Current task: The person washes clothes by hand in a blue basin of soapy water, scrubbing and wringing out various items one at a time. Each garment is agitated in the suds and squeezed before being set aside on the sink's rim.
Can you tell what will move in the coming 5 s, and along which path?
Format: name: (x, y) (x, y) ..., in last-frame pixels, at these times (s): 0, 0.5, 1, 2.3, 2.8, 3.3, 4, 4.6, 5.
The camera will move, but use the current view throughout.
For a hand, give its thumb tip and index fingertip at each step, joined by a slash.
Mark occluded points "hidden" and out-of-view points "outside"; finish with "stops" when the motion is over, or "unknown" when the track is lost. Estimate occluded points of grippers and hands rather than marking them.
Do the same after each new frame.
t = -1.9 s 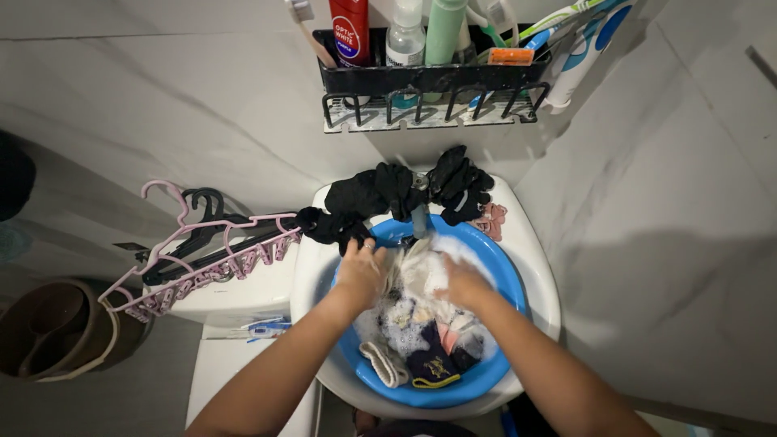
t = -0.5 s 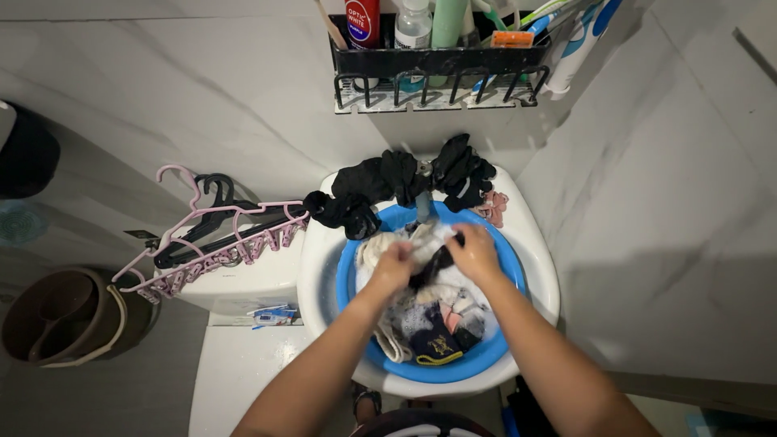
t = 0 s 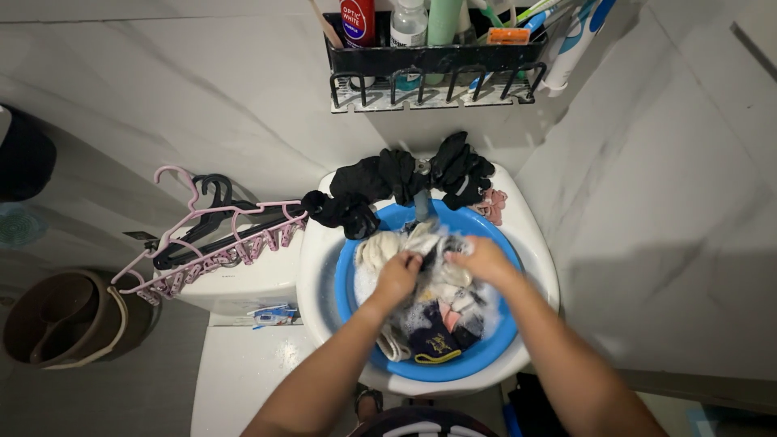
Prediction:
black sock: (430, 259) (436, 223) (414, 247) (415, 247) (413, 243) (424, 266) (434, 261) (421, 262) (419, 270)
cream sock: (447, 269) (441, 267) (431, 278) (428, 312) stops
left hand: (419, 258)/(417, 255) (411, 215)/(449, 233) (408, 245)/(410, 227) (413, 225)/(426, 229) (414, 224)/(427, 233) (425, 234)/(434, 251) (423, 230)/(437, 243) (424, 235)/(436, 235) (422, 229)/(438, 231)
right hand: (447, 260)/(454, 248) (444, 243)/(438, 214) (428, 232)/(430, 238) (390, 247)/(400, 252) (399, 226)/(407, 234) (416, 216)/(427, 224) (420, 277)/(423, 253) (411, 240)/(418, 250) (402, 258)/(411, 243)

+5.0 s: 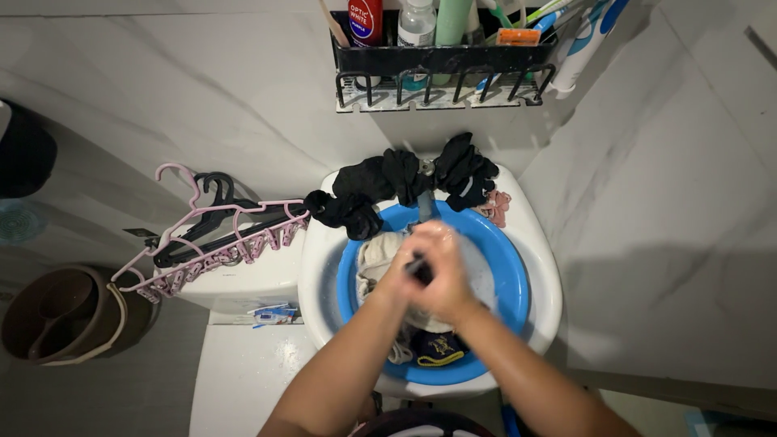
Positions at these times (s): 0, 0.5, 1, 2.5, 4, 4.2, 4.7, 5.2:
black sock: (420, 269) (441, 255) (439, 267) (432, 245) (372, 153) stops
black sock: hidden hidden hidden hidden hidden (455, 272) (447, 272) (441, 257)
navy sock with yellow trim: (437, 348) (437, 348) (437, 348) (437, 348) (429, 331) (429, 324) (445, 351) (458, 347)
pink and black sock: hidden hidden hidden hidden (439, 292) (437, 298) (435, 324) (461, 317)
left hand: (424, 229)/(439, 231) (432, 243)/(437, 248) (432, 248)/(421, 236) (414, 225)/(422, 233) (446, 300)/(442, 265) (439, 291)/(437, 267) (408, 257)/(410, 248) (448, 318)/(431, 277)
right hand: (403, 258)/(412, 243) (454, 214)/(452, 226) (452, 268)/(452, 260) (452, 191)/(443, 223) (467, 278)/(459, 267) (471, 261)/(464, 249) (453, 247)/(454, 243) (438, 282)/(441, 257)

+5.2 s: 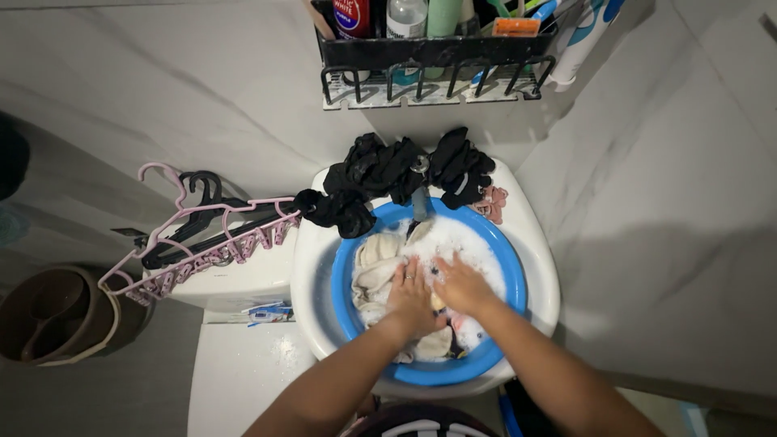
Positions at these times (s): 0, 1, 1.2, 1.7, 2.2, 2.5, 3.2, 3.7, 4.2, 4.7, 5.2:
black sock: (436, 261) (419, 225) (394, 259) (407, 258) (412, 269) (421, 248) (403, 258) (406, 267) (411, 274) (401, 269) (403, 266)
left hand: (445, 319)/(427, 277) (379, 217)/(432, 222) (399, 217)/(422, 221) (409, 262)/(404, 273) (393, 279)/(398, 253) (440, 270)/(428, 259) (416, 277)/(415, 289) (407, 279)/(409, 292) (405, 271)/(412, 268) (382, 249)/(390, 250) (377, 269)/(386, 269)
right hand: (434, 282)/(437, 256) (446, 175)/(436, 172) (394, 241)/(393, 232) (415, 221)/(420, 230) (426, 263)/(442, 240) (430, 249)/(426, 235) (415, 270)/(415, 246) (411, 272)/(407, 251) (425, 265)/(416, 262) (410, 270)/(417, 254) (418, 249)/(402, 247)

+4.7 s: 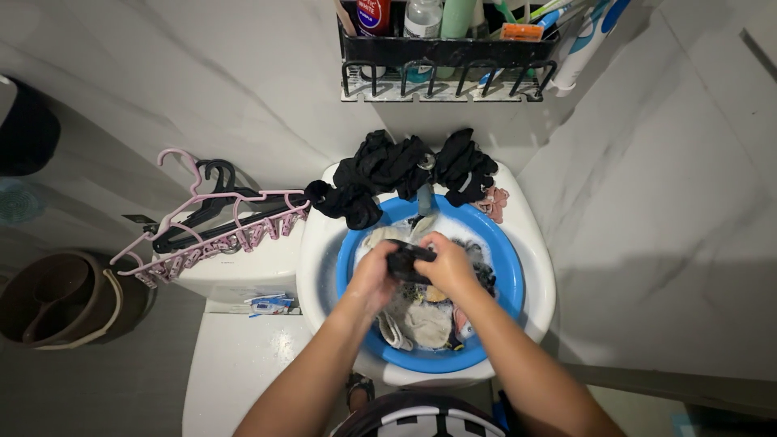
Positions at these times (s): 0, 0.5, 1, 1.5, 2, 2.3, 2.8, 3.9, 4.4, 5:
black sock: (410, 262) (412, 260) (418, 268) (422, 258) (417, 249) (422, 259) (410, 260) hidden (419, 288) (419, 288)
black sock with red patches: hidden hidden hidden hidden (483, 286) (483, 286) (483, 286) (470, 236) (462, 236) (407, 260)
left hand: (392, 243)/(400, 244) (385, 263)/(394, 263) (407, 257)/(420, 254) (435, 259)/(444, 266) (371, 225)/(383, 230) (405, 236)/(422, 241) (417, 236)/(432, 248) (466, 274)/(458, 232) (423, 253)/(430, 245) (406, 233)/(416, 241)
right hand: (419, 264)/(425, 249) (429, 242)/(414, 240) (431, 266)/(426, 257) (434, 252)/(411, 248) (443, 255)/(439, 253) (441, 235)/(441, 231) (395, 254)/(407, 262) (483, 201)/(467, 198) (515, 182)/(496, 178) (395, 237)/(403, 252)

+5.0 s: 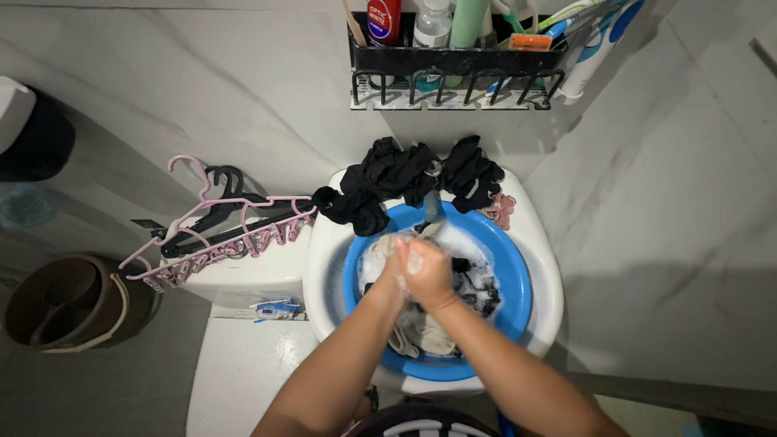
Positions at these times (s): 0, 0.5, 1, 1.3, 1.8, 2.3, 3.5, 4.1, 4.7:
black sock with red patches: (409, 263) (421, 287) (431, 254) (419, 251) (420, 252) (419, 256) (444, 251) (436, 252) (425, 250)
left hand: (407, 236)/(417, 243) (420, 238)/(432, 259) (428, 249)/(420, 250) (426, 252)/(416, 252) (412, 249)/(410, 257) (407, 243)/(411, 251) (421, 252)/(416, 230) (370, 208)/(384, 213) (452, 259)/(432, 253)
right hand: (396, 240)/(405, 255) (411, 228)/(417, 245) (446, 236)/(434, 224) (429, 259)/(425, 227) (426, 258)/(429, 237) (436, 263)/(429, 248) (458, 227)/(439, 230) (494, 233)/(468, 229) (441, 257)/(438, 239)

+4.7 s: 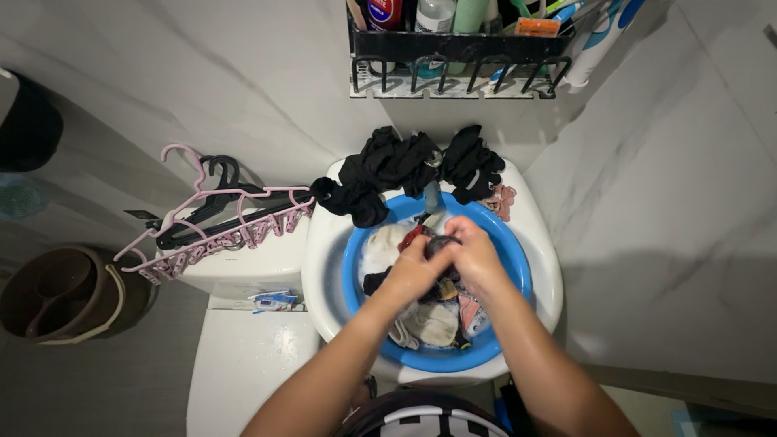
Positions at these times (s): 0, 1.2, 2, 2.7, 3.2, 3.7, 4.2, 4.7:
black sock with red patches: (432, 245) (430, 254) (426, 255) (438, 257) (435, 240) (437, 235) (414, 248) (426, 243)
left hand: (457, 254)/(437, 248) (417, 230)/(428, 235) (409, 241)/(410, 241) (429, 242)/(438, 245) (422, 231)/(426, 244) (354, 212)/(366, 219) (404, 240)/(413, 247) (417, 246)/(427, 260)
right hand: (445, 252)/(443, 234) (437, 254)/(427, 236) (437, 252)/(431, 238) (450, 244)/(429, 244) (444, 250)/(426, 231) (484, 229)/(491, 228) (421, 237)/(410, 254) (417, 233)/(426, 240)

